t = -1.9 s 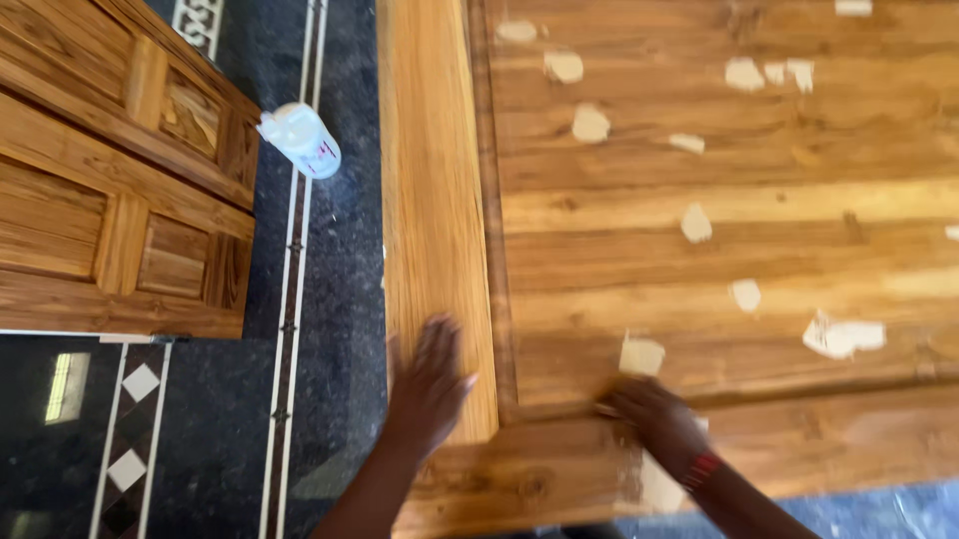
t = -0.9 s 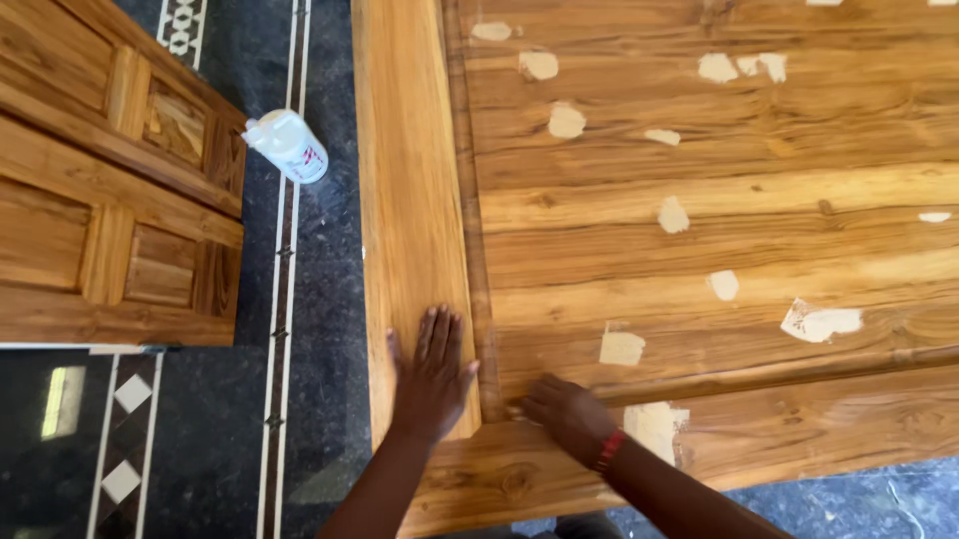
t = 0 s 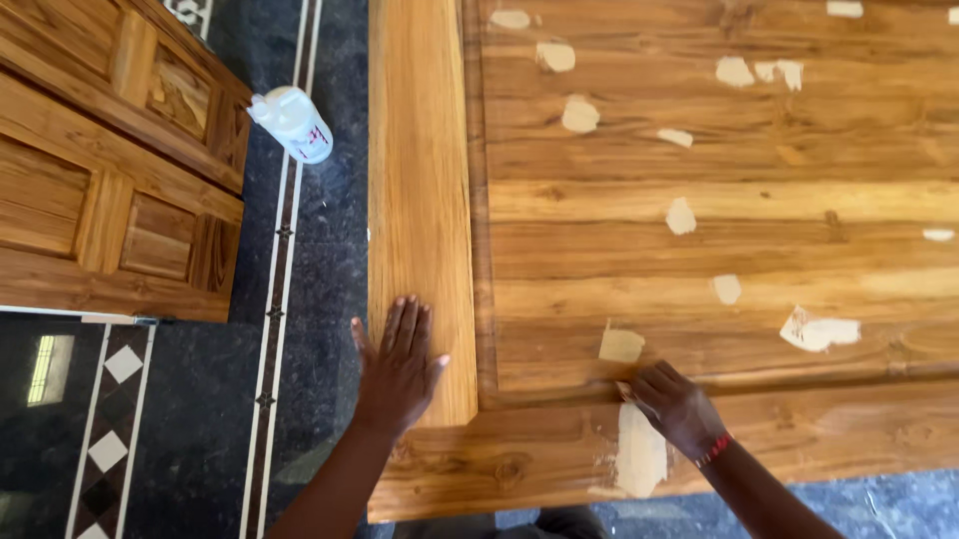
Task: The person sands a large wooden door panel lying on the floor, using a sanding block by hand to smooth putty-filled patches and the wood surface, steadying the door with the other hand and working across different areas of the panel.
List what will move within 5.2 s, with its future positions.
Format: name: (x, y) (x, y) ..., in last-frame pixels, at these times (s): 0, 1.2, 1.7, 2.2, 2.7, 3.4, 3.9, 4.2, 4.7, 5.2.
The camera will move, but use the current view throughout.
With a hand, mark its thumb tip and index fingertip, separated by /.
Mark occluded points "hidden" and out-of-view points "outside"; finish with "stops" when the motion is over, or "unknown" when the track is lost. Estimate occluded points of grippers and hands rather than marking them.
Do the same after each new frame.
small folded sandpaper pad: (625, 391) (561, 387) (524, 393) (496, 391) (518, 395) (511, 388) (496, 378) (496, 384) (498, 405) (683, 405)
reddish-brown sandpaper piece: (415, 307) (453, 261) (455, 264) (455, 271) (447, 280) stops
left hand: (446, 351)/(424, 303) (486, 307)/(463, 261) (483, 305)/(462, 260) (482, 308)/(462, 262) (486, 334)/(454, 279) (486, 335)/(451, 280) stops
right hand: (622, 388)/(605, 379) (560, 393)/(553, 388) (537, 398)/(521, 386) (513, 397)/(513, 385) (531, 401)/(516, 389) (499, 394)/(507, 386) (495, 391)/(499, 376) (492, 391)/(498, 380) (513, 413)/(493, 402) (677, 403)/(657, 392)

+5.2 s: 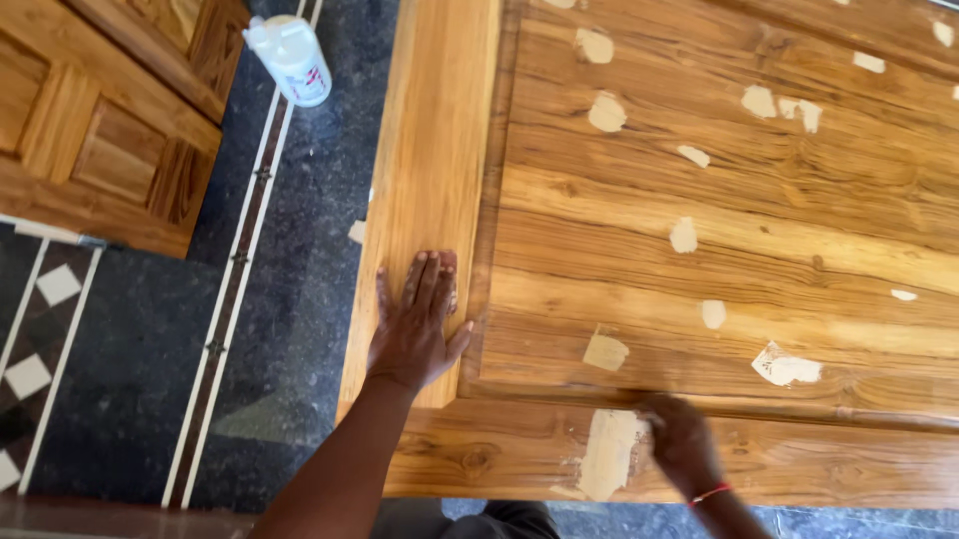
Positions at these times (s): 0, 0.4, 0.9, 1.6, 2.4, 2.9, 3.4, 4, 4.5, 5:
small folded sandpaper pad: (647, 416) (592, 419) (574, 413) (567, 417) hidden hidden hidden hidden (827, 438) (742, 445)
reddish-brown sandpaper piece: (444, 262) (442, 261) (462, 269) (575, 275) (582, 274) stops
left hand: (470, 324)/(446, 265) (467, 325)/(448, 262) (457, 310)/(474, 271) (544, 301)/(576, 276) (578, 336)/(586, 280) stops
right hand: (641, 414)/(624, 400) (587, 420)/(589, 405) (581, 419)/(579, 409) (576, 422)/(582, 411) (670, 429)/(665, 416) (595, 435)/(594, 417) (734, 429)/(735, 416) (735, 442)/(731, 426) (810, 432)/(807, 417) (731, 452)/(732, 419)

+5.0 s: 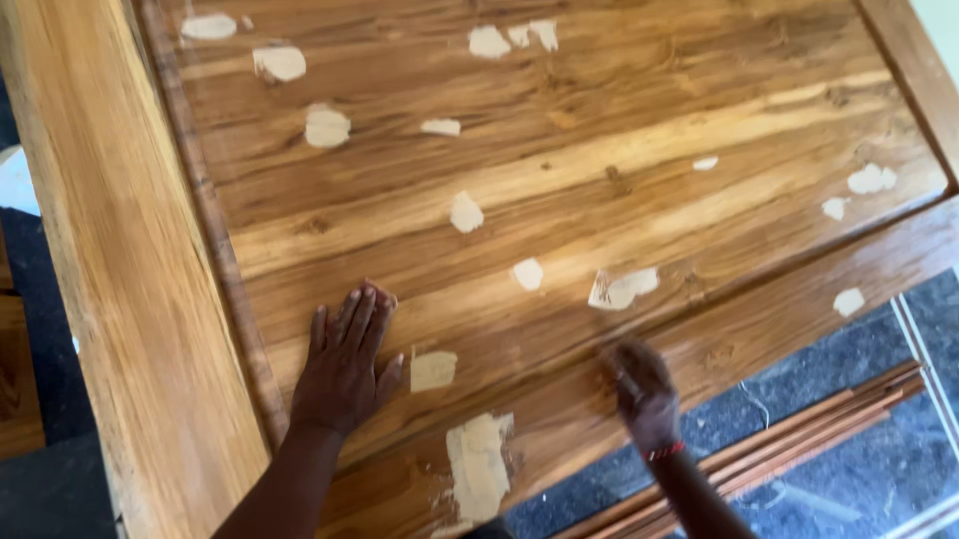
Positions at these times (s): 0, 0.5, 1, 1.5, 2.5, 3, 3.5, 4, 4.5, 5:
small folded sandpaper pad: (617, 370) (592, 374) (635, 344) (641, 342) (652, 338) (643, 338) (638, 342) (509, 395) (368, 454) (366, 455)
right hand: (613, 380)/(598, 351) (588, 381)/(576, 358) (626, 350)/(618, 334) (615, 359)/(607, 339) (630, 341)/(626, 330) (637, 339)/(631, 325) (631, 343)/(626, 324) (509, 410)/(497, 392) (394, 473)/(383, 453) (384, 474)/(373, 454)

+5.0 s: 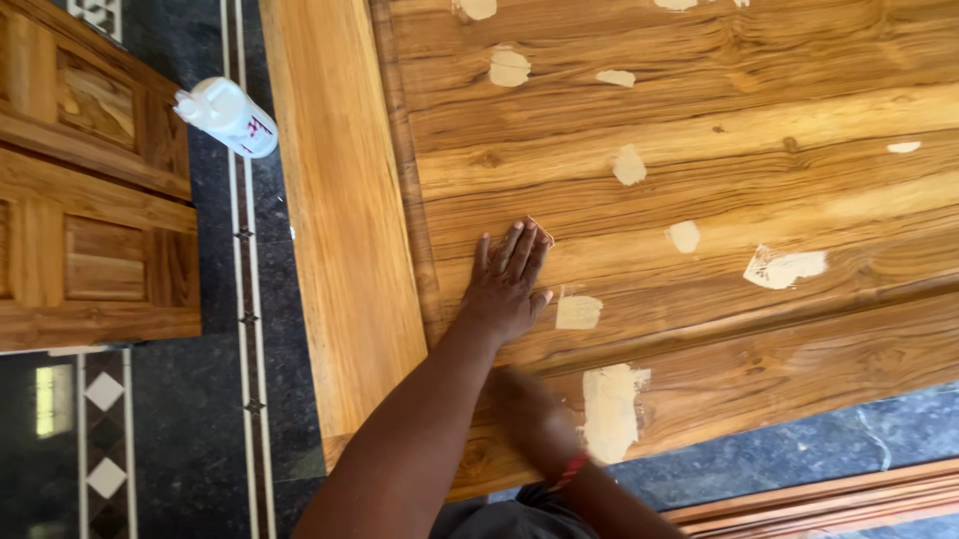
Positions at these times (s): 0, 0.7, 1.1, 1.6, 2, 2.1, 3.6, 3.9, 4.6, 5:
small folded sandpaper pad: (500, 384) (500, 384) (541, 378) (522, 383) (507, 387) (504, 388) (530, 361) (479, 381) (520, 371) (474, 379)
reddish-brown sandpaper piece: (538, 234) (537, 234) (536, 237) (537, 234) (536, 236) (536, 236) (513, 241) stops
left hand: (552, 293)/(544, 238) (549, 294)/(543, 238) (549, 294)/(542, 237) (548, 294)/(542, 238) (548, 296)/(542, 239) (547, 295)/(541, 239) (516, 300)/(521, 249) stops
right hand: (507, 406)/(500, 386) (512, 408)/(502, 385) (563, 408)/(540, 384) (472, 414)/(464, 392) (528, 403)/(515, 377) (520, 407)/(506, 381) (539, 369)/(542, 357) (488, 383)/(485, 373) (517, 377)/(517, 365) (478, 385)/(480, 365)

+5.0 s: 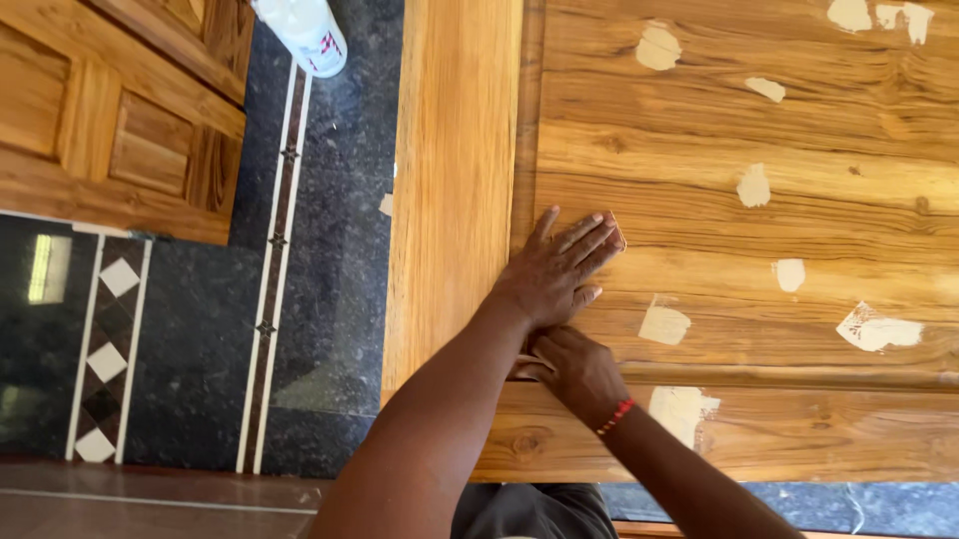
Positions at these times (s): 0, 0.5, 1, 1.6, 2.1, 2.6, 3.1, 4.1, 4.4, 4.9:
small folded sandpaper pad: (533, 364) (530, 363) (520, 364) (668, 374) (781, 378) (808, 405) (758, 398) hidden hidden hidden
left hand: (602, 291)/(620, 241) (602, 290)/(619, 242) (602, 291)/(619, 242) (601, 292)/(618, 242) (592, 294)/(607, 243) (584, 289)/(600, 238) (617, 276)/(610, 227) (610, 285)/(600, 228) (733, 290)/(735, 238) (787, 292)/(789, 230)
right hand: (536, 371)/(542, 351) (525, 366)/(528, 345) (521, 366)/(513, 349) (673, 377)/(663, 368) (778, 374)/(769, 363) (808, 407)/(804, 388) (764, 401)/(757, 383) (779, 397)/(774, 382) (924, 397)/(922, 386) (854, 408)/(859, 396)

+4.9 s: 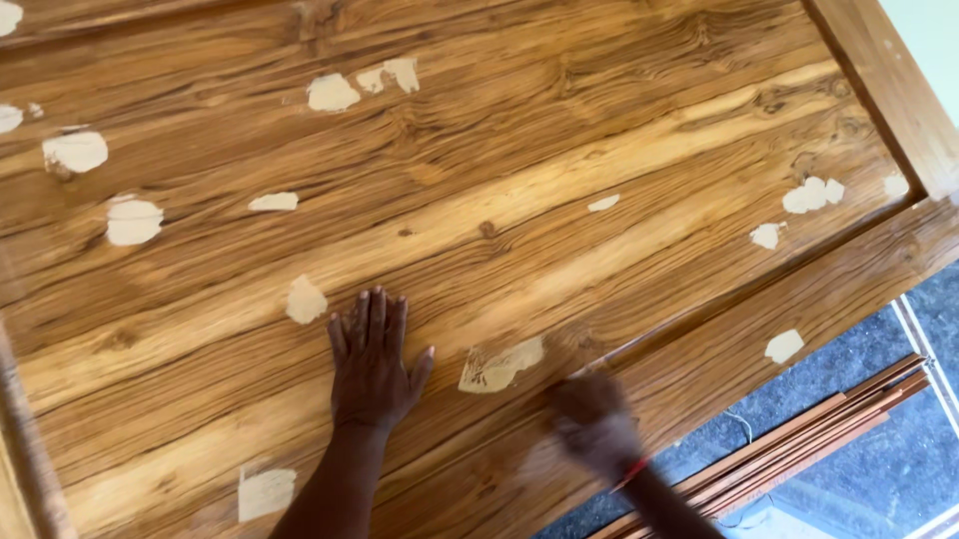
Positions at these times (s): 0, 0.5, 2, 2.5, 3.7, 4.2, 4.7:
small folded sandpaper pad: hidden (523, 429) (542, 409) (562, 387) hidden (659, 338) (671, 332)
right hand: (558, 413)/(555, 401) (543, 437)/(534, 406) (572, 414)/(551, 390) (565, 399)/(554, 384) (421, 480)/(414, 470) (631, 335)/(624, 331) (666, 326)/(654, 315)

